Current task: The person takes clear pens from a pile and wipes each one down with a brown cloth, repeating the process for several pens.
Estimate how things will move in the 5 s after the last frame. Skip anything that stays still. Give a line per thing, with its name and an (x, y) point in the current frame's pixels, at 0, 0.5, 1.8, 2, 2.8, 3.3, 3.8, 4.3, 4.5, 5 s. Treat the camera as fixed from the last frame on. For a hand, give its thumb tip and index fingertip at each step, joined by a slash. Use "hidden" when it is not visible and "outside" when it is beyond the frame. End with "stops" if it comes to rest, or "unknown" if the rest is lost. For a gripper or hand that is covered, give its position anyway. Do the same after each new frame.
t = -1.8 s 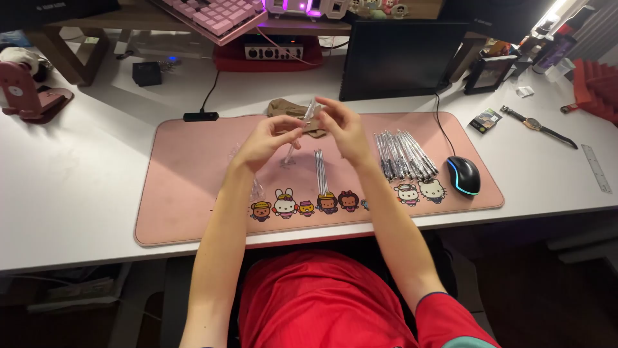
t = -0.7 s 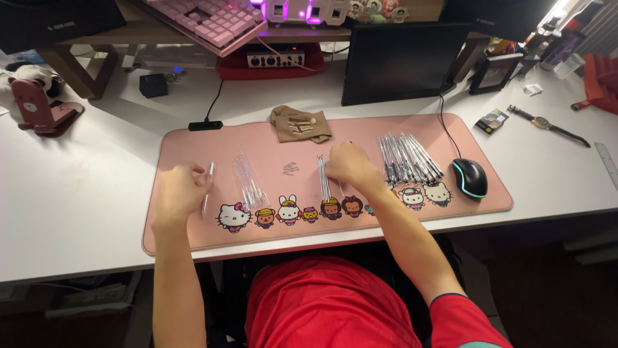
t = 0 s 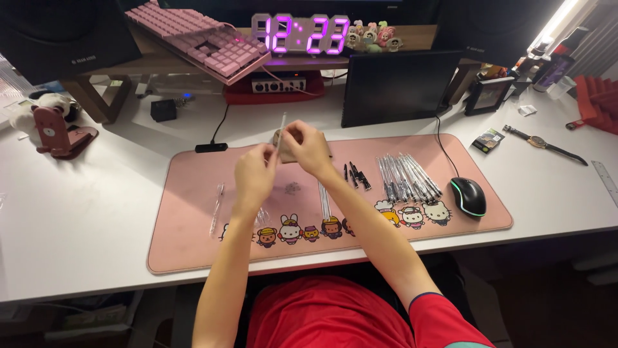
thin pen ink refill: (280, 135) (276, 112) (309, 127) (312, 130) (307, 139) (308, 140) (303, 136) (293, 134) (296, 130) (303, 138)
brown cloth: (291, 147) (290, 141) (299, 138) (303, 138) (304, 140) (308, 141) (305, 143) stops
left hand: (278, 153)/(277, 156) (274, 132)/(274, 135) (303, 145)/(305, 143) (305, 145)/(308, 145) (303, 142)/(306, 147) (306, 143)/(307, 153) (298, 135)/(299, 137) (302, 133)/(303, 128) (294, 130)/(297, 125) (305, 139)/(307, 144)
right hand: (281, 133)/(282, 131) (300, 138)/(300, 135) (306, 130)/(304, 132) (315, 126)/(311, 128) (317, 124)/(316, 124) (317, 122)/(313, 122) (319, 120)/(318, 122) (313, 124)/(311, 126) (312, 125)/(311, 127) (308, 126)/(307, 123)

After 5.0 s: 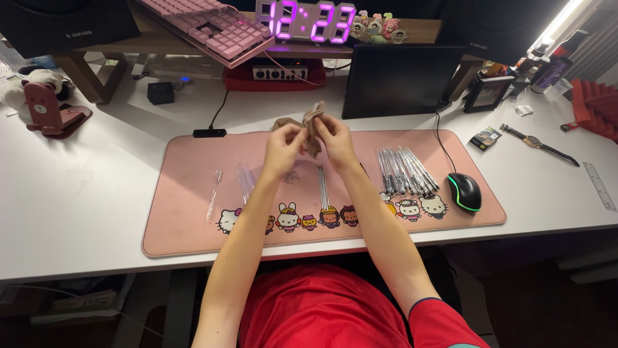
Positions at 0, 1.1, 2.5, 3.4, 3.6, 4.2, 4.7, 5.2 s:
thin pen ink refill: (305, 129) (312, 129) (313, 121) (296, 119) (293, 122) (294, 123) (305, 129) (307, 129)
left hand: (308, 130)/(309, 135) (309, 136)/(311, 137) (311, 138)/(309, 134) (285, 117)/(285, 112) (293, 120)/(292, 117) (296, 123)/(298, 124) (308, 131)/(306, 130) (311, 139)/(310, 135)
right hand: (311, 116)/(310, 114) (335, 108)/(332, 110) (314, 121)/(310, 121) (315, 118)/(313, 118) (312, 121)/(312, 121) (311, 119)/(310, 118) (307, 126)/(303, 124) (310, 123)/(309, 123)

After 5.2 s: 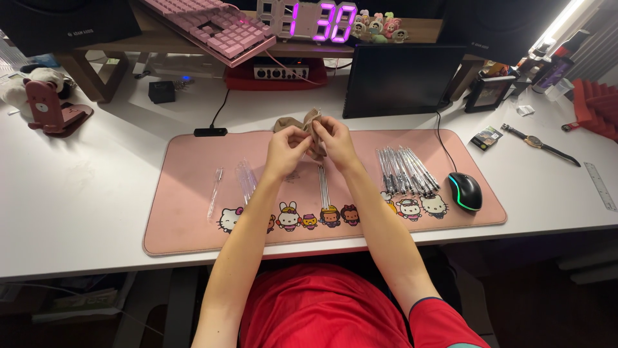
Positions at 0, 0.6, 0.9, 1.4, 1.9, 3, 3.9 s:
clear pen barrel: (214, 194) (214, 194) (214, 194) (214, 194) (214, 194) (213, 186) (275, 153)
thin pen ink refill: (308, 129) (311, 130) (291, 119) (299, 120) (328, 122) (333, 114) (334, 118)
brown cloth: (308, 129) (318, 131) (306, 137) (300, 143) stops
left hand: (312, 138)/(311, 134) (310, 137)/(309, 134) (292, 124)/(290, 123) (298, 126)/(296, 124) (274, 121)/(274, 120) (219, 155)/(216, 154) (290, 126)/(291, 121)
right hand: (312, 123)/(310, 122) (337, 109)/(335, 111) (307, 127)/(311, 117) (303, 132)/(294, 121) (319, 117)/(315, 113) (335, 113)/(331, 112) (338, 116)/(353, 98)

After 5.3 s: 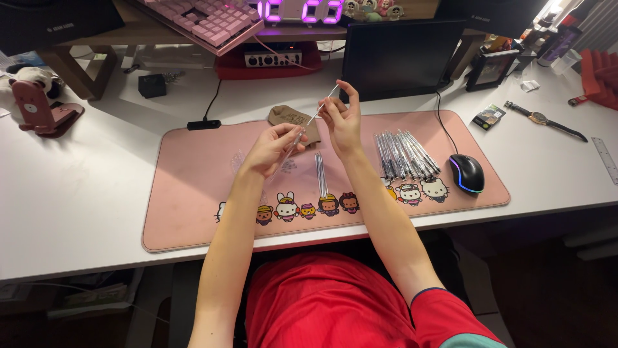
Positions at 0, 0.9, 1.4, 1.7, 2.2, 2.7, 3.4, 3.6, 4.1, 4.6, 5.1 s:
clear pen barrel: (291, 152) (287, 144) (283, 146) (280, 144) (246, 134) hidden hidden hidden (208, 176) stops
thin pen ink refill: (323, 104) (293, 131) (287, 139) (283, 139) hidden hidden hidden hidden hidden hidden hidden
brown cloth: (295, 127) (295, 127) (295, 127) (295, 127) (295, 127) (295, 127) (295, 127) (295, 127) (295, 127) (295, 127) (281, 133)
small black pen part: hidden hidden hidden hidden hidden hidden (337, 146) (329, 134) (271, 113) (242, 109) (248, 101)
left hand: (300, 129)/(303, 129) (294, 122)/(295, 122) (291, 119)/(293, 119) (287, 117)/(288, 118) (259, 111)/(261, 105) (218, 141)/(217, 138) (213, 151)/(209, 151) (213, 151)/(208, 152) (273, 120)/(278, 120) (241, 109)/(246, 111) (248, 107)/(251, 104)
right hand: (328, 100)/(339, 81) (300, 117)/(301, 106) (295, 120)/(291, 114) (293, 121)/(289, 112) (324, 127)/(324, 123) (359, 148)/(366, 147) (340, 153)/(348, 154) (326, 141)/(339, 148) (278, 123)/(276, 124) (278, 142)/(275, 133) (270, 156)/(275, 147)

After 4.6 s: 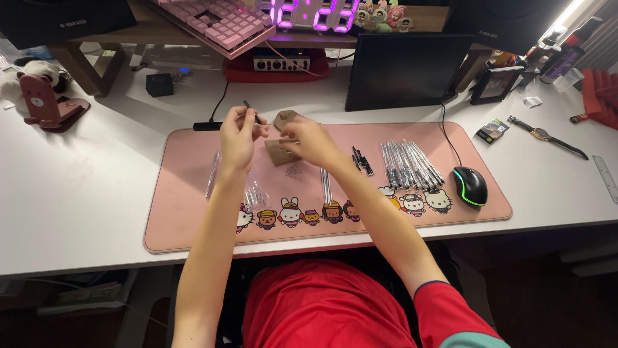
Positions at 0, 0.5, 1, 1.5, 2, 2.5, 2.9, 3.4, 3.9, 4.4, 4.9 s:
brown cloth: (284, 141) (298, 136) (308, 125) (318, 128) (308, 133) (313, 132) (312, 134) (310, 135) (307, 139) (307, 138) (312, 136)
small black pen part: (251, 110) (257, 102) (288, 103) (300, 121) (300, 124) (302, 122) (301, 120) (298, 120) (297, 121) (301, 122) (290, 116)
left hand: (250, 110)/(255, 112) (256, 108)/(260, 105) (286, 111)/(284, 105) (301, 128)/(302, 121) (300, 127)/(297, 121) (301, 124)/(299, 119) (299, 122)/(296, 117) (299, 122)/(296, 113) (295, 119)/(294, 114) (302, 123)/(302, 116) (293, 118)/(293, 121)
right hand: (284, 145)/(282, 136) (276, 158)/(280, 149) (316, 105)/(315, 103) (304, 119)/(303, 117) (308, 117)/(306, 120) (308, 119)/(309, 118) (315, 111)/(313, 113) (309, 118)/(312, 118) (305, 123)/(303, 123) (309, 121)/(306, 125) (316, 112)/(311, 111)

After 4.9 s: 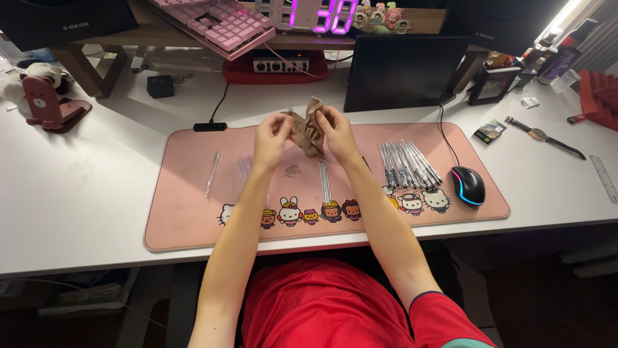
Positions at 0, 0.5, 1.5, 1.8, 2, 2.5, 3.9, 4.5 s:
small black pen part: (289, 115) (303, 126) (302, 129) (302, 124) (300, 124) (301, 126) hidden (289, 113)
left hand: (292, 118)/(292, 120) (304, 122)/(306, 134) (305, 129)/(299, 129) (300, 120)/(304, 135) (302, 122)/(304, 134) (303, 127)/(298, 126) (305, 130)/(303, 134) (289, 118)/(293, 128)

